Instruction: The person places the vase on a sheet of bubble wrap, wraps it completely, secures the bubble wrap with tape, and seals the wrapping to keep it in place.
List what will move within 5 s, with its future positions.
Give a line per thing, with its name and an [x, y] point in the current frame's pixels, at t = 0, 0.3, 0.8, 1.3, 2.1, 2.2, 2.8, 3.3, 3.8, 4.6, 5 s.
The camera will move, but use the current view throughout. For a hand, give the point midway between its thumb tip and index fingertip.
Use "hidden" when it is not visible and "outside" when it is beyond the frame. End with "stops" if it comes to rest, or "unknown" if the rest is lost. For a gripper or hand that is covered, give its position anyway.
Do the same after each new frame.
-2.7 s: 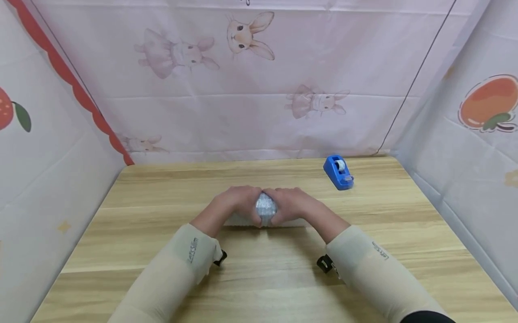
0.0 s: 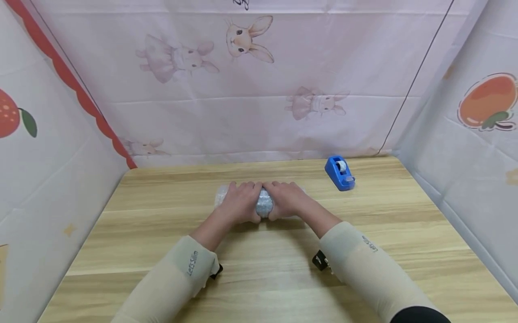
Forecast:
left hand: [257, 201] [255, 209] [258, 211] [261, 206] [262, 192] [262, 191] [263, 193] [262, 196] [262, 201] [261, 202] [260, 196]

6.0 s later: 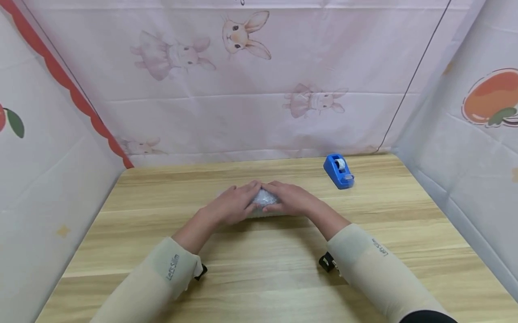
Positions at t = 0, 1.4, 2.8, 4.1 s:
right hand: [257, 196] [258, 207] [267, 198] [349, 180]

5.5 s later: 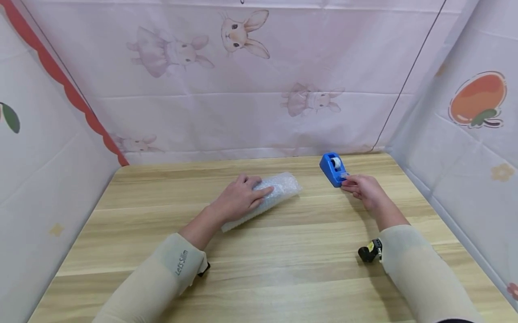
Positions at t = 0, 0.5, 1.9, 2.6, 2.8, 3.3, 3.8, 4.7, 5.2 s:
bubble-wrapped vase: [257, 199] [257, 199] [256, 200] [254, 206] [254, 208] [250, 208] stops
strip of clear tape: [343, 179] [344, 179] [270, 186] [265, 187] [264, 187] [260, 184] [267, 189] [262, 192] [259, 193]
left hand: [265, 194] [265, 193] [263, 192] [260, 194] [259, 196] [261, 196] [261, 196] [260, 195] [255, 187]
right hand: [341, 177] [339, 177] [274, 189] [273, 188] [271, 188] [266, 186] [267, 191] [263, 197] [264, 198]

